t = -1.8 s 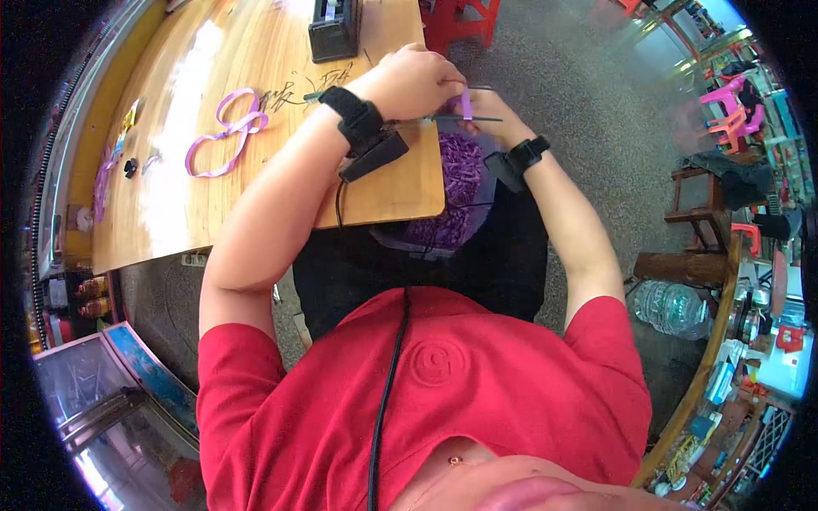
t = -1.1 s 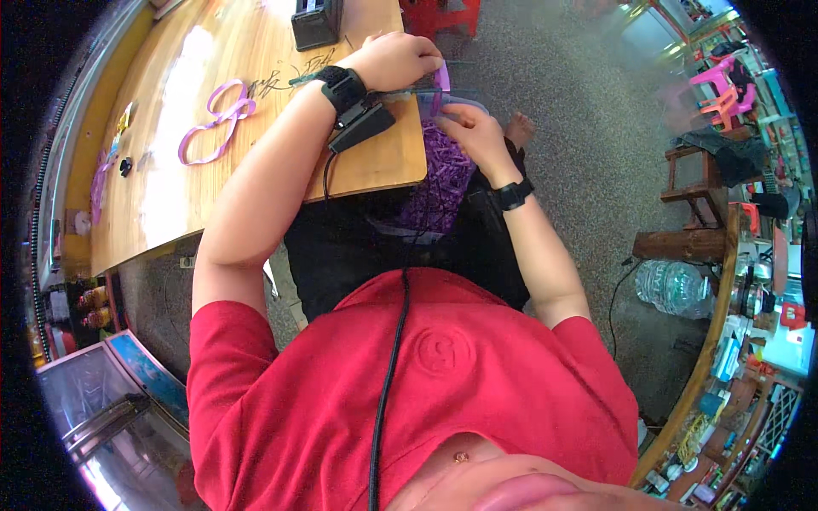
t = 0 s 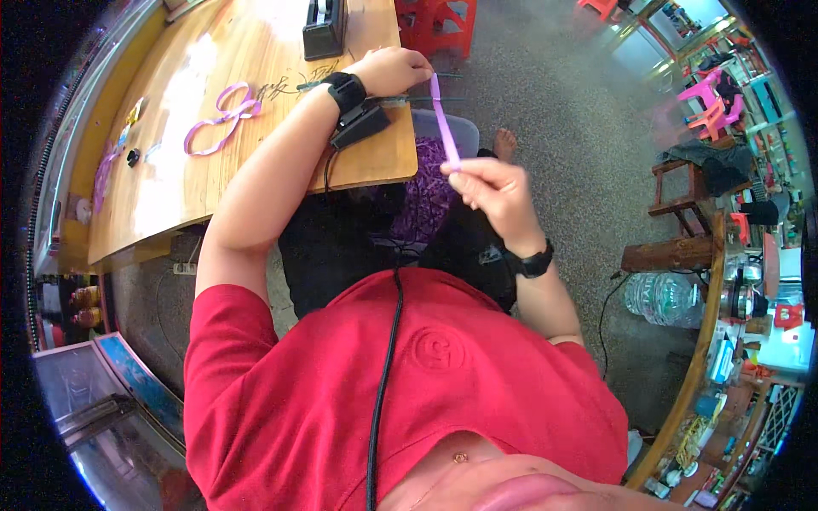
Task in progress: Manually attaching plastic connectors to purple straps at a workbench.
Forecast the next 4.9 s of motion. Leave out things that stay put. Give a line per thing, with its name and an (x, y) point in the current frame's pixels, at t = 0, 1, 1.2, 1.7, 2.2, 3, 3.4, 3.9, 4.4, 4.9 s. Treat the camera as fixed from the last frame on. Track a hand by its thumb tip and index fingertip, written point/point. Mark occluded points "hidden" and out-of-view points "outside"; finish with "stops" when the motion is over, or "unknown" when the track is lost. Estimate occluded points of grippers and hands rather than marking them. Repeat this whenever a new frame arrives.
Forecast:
purple ribbon strap: (444, 123) (438, 85) (440, 90) (435, 88) (434, 90) (439, 87) (438, 81) (437, 83) stops
piece of clear tape: hidden hidden hidden hidden hidden hidden (326, 5) (322, 18) (401, 43) hidden
left hand: (428, 75)/(425, 74) (429, 64)/(424, 62) (430, 73)/(427, 73) (428, 71)/(425, 71) (424, 73)/(414, 74) (445, 106)/(439, 123) (448, 109)/(439, 130) (454, 113)/(448, 134) (444, 113)/(431, 124) (439, 109)/(427, 124)
right hand: (456, 179)/(446, 167) (431, 62)/(425, 57) (446, 80)/(435, 77) (432, 110)/(423, 109) (437, 111)/(427, 114) (355, 6)/(358, 14) (327, 13)/(336, 20) (329, 28)/(333, 35) (401, 41)/(405, 46) (448, 82)/(445, 80)

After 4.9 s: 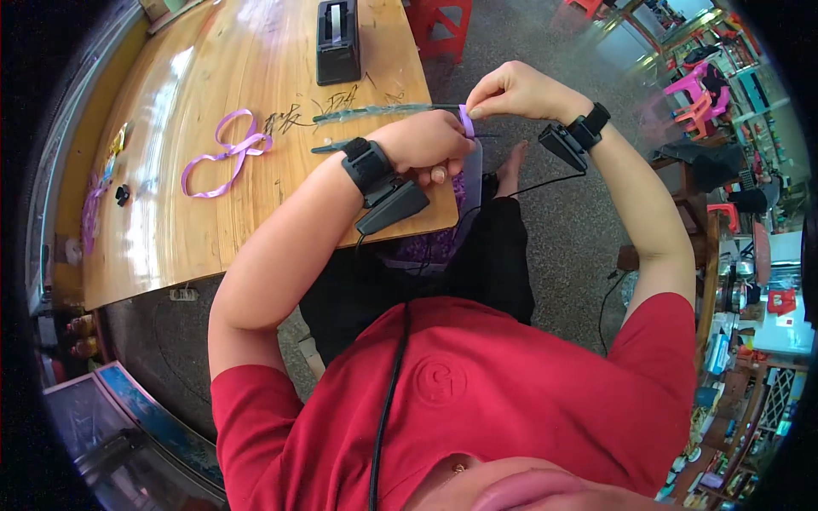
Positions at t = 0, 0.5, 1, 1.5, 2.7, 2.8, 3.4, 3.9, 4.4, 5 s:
right hand: (477, 113)/(472, 110) (476, 117)/(469, 114) (469, 117)/(472, 113) (468, 114)/(473, 106) (477, 117)/(457, 120) (471, 121)/(455, 124) (466, 116)/(447, 121) (477, 92)/(452, 121) (472, 110)/(469, 121) (466, 113)/(456, 122)

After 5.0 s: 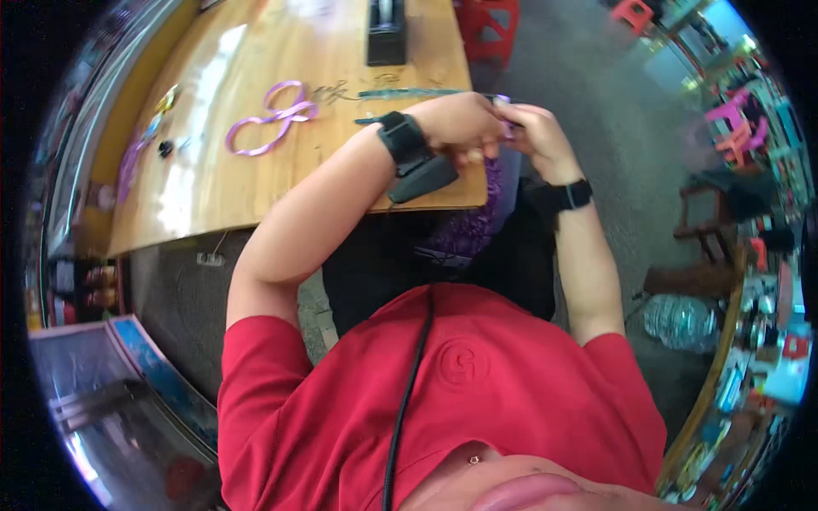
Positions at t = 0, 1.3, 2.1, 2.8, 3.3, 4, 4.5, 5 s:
purple ribbon strap: (274, 118) (576, 255) (573, 152) (506, 100) (502, 105) (491, 112) (494, 113) (491, 141)
left hand: (505, 133)/(502, 138) (584, 135)/(578, 123) (527, 137)/(530, 130) (495, 88)/(494, 82) (490, 104)/(499, 97) stops
right hand: (507, 107)/(498, 115) (590, 171)/(592, 138) (580, 130)/(571, 127) (502, 85)/(487, 80) (504, 98)/(488, 93) (495, 148)/(484, 132) (489, 123)/(486, 115) (486, 189)/(486, 192)

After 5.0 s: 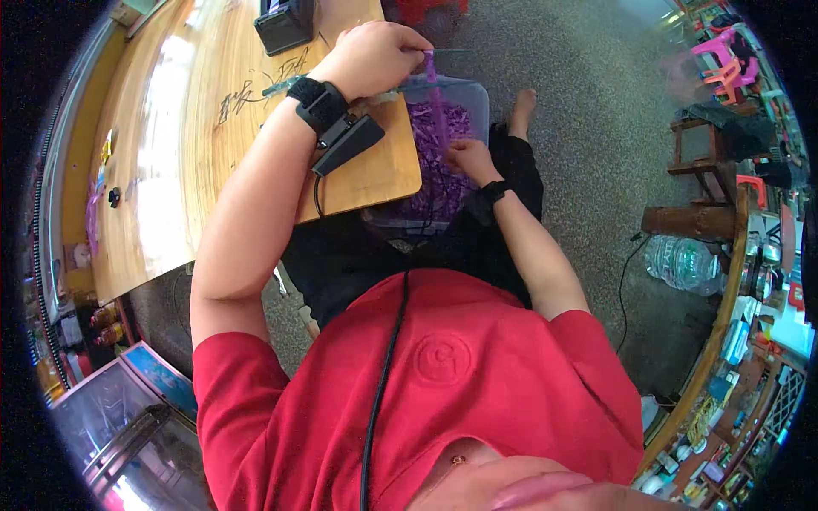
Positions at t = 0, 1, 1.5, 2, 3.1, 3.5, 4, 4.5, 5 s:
purple ribbon strap: (436, 100) (443, 161) (444, 162) (444, 164) (500, 147) (437, 16) (432, 41) (438, 67) (433, 67)
left hand: (423, 54)/(428, 48) (447, 242)/(450, 231) (459, 250)/(458, 250) (464, 266)/(452, 270) (508, 256)/(497, 224) outside (433, 39)/(427, 35) stops
right hand: (449, 148)/(451, 151) (457, 265)/(453, 271) (459, 270)/(454, 281) (457, 176)/(447, 190) (475, 91)/(461, 76) outside (423, 27)/(423, 35) (446, 93)/(438, 97) (423, 107)/(426, 103)

